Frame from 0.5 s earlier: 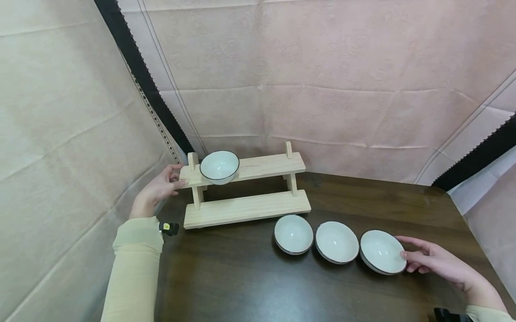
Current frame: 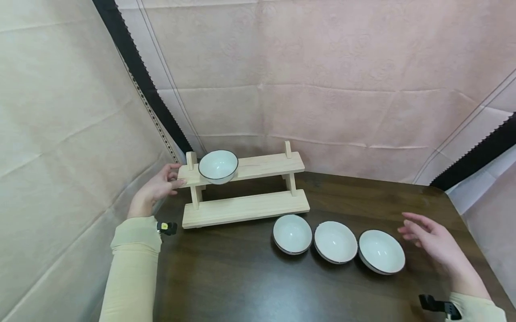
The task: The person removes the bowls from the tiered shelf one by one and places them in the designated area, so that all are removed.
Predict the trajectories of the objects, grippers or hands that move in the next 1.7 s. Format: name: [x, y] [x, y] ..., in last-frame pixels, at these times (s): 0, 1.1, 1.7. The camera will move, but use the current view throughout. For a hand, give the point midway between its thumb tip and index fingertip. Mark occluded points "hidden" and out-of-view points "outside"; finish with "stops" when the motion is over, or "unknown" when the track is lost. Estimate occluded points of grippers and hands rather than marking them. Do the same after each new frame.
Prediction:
right hand: [401, 218] [280, 182] [246, 165]

